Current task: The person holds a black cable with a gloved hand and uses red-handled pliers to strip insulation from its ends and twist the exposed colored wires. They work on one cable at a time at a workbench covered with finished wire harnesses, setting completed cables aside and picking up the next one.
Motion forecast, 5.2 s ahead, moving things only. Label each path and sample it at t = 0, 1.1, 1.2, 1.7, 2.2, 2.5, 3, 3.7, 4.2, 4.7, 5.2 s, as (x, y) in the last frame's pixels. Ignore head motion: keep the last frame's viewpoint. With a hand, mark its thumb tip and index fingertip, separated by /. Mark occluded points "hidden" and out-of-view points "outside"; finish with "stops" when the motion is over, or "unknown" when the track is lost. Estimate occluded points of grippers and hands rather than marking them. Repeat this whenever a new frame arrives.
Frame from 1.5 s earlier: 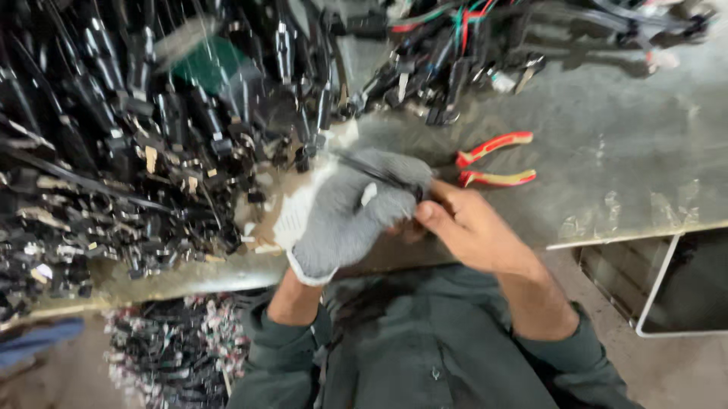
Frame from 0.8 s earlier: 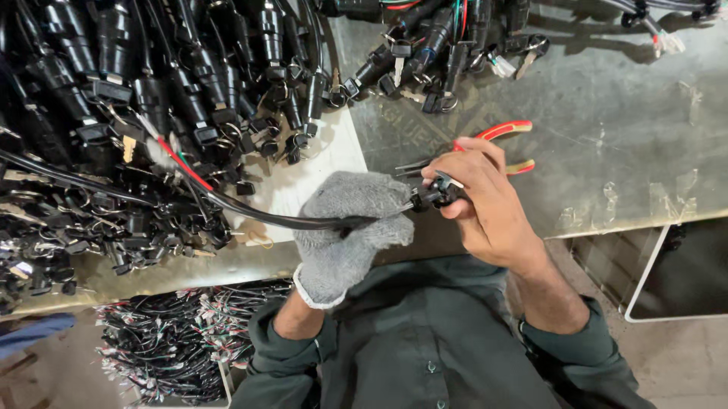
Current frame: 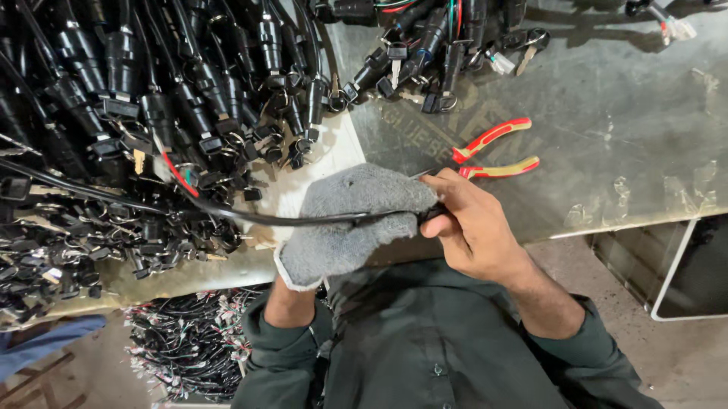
red and yellow pliers: (475, 157) (475, 157) (475, 157) (475, 157) (526, 162) (441, 201) (451, 205) (452, 210) (446, 207) (441, 199) (461, 134)
black cable with ignition switch: (341, 219) (338, 277) (315, 287) (362, 123) (436, 144) (462, 146) (456, 139) (479, 136) (506, 174) (471, 130) hidden
left hand: (378, 233)/(375, 186) (407, 269)/(424, 230) (407, 268)/(417, 235) (392, 196)/(395, 164) (402, 218)/(419, 203) (391, 233)/(393, 192) (431, 256)/(401, 178) (403, 224)/(399, 178) (429, 275)/(439, 202) (395, 223)/(375, 187) (350, 139)/(310, 68)
right hand: (420, 217)/(422, 182) (413, 255)/(384, 234) (406, 256)/(386, 247) (410, 228)/(424, 167) (466, 194)/(481, 163) (439, 199)/(435, 179) (436, 209)/(446, 184) (448, 219)/(457, 200) (414, 199)/(439, 197) (438, 190)/(448, 169) (420, 10)/(428, 9)

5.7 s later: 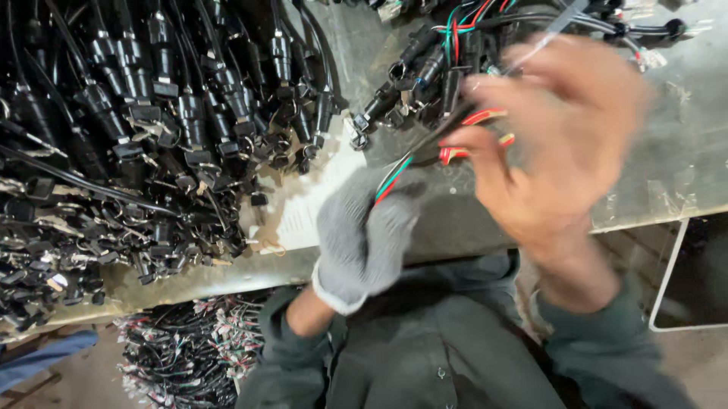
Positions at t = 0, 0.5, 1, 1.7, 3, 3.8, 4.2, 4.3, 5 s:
red and yellow pliers: (461, 139) (461, 139) (461, 139) (461, 139) (461, 139) (461, 139) (461, 139) (461, 139) (441, 197)
black cable with ignition switch: (438, 131) (365, 313) (344, 191) (496, 146) (364, 130) (339, 205) (372, 97) (346, 95) (476, 149)
left hand: (394, 200)/(398, 178) (388, 209)/(400, 196) (381, 224)/(387, 217) (459, 192)/(474, 200) (417, 221)/(390, 168) (418, 250)/(425, 226) (415, 194)/(411, 156) (386, 178)/(386, 152) (402, 236)/(393, 190)
right hand: (453, 137)/(460, 122) (405, 286)/(384, 277) (429, 221)/(438, 189) (596, 111)/(577, 31) (439, 191)/(426, 175) (428, 246)/(421, 258) (432, 184)/(442, 157) (409, 211)/(430, 150) (437, 209)/(436, 184)

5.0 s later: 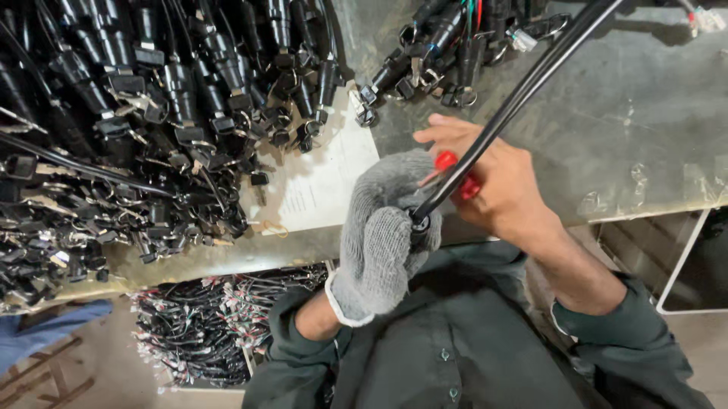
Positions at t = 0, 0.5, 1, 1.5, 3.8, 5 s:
red and yellow pliers: (453, 178) (455, 184) (467, 196) (460, 198) (479, 138) (479, 138)
black cable with ignition switch: (495, 127) (485, 118) (538, 133) (507, 113) hidden hidden
black cable with ignition switch: hidden hidden hidden hidden (494, 6) (369, 231)
left hand: (411, 221)/(401, 171) (435, 252)/(406, 160) (441, 224)/(417, 169) (430, 212)/(412, 147) (403, 166)/(354, 97) (297, 217)/(340, 191)
right hand: (448, 191)/(448, 164) (441, 191)/(444, 167) (442, 186)/(471, 174) (450, 200)/(466, 181) (549, 4)/(539, 4) (380, 238)/(402, 225)

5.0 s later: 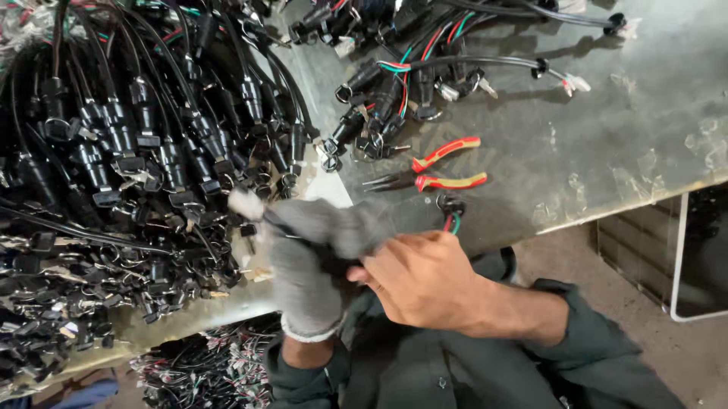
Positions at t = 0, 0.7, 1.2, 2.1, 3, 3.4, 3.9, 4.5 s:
black cable with ignition switch: (347, 264) (478, 240) (318, 214) (330, 247) (314, 193) (331, 206) (364, 178) (386, 131)
left hand: (280, 259)/(319, 232) (434, 283)/(445, 263) (369, 208)/(359, 190) (409, 235)/(388, 211) (377, 227)/(348, 186) (411, 231)/(413, 199) (419, 240)/(425, 235) (386, 215)/(399, 190)
right hand: (357, 269)/(374, 254) (624, 134)/(568, 190) (420, 228)/(410, 208) (429, 224)/(405, 199) (406, 225)/(388, 207) (418, 219)/(394, 203) (434, 246)/(413, 230) (431, 192)/(449, 150)

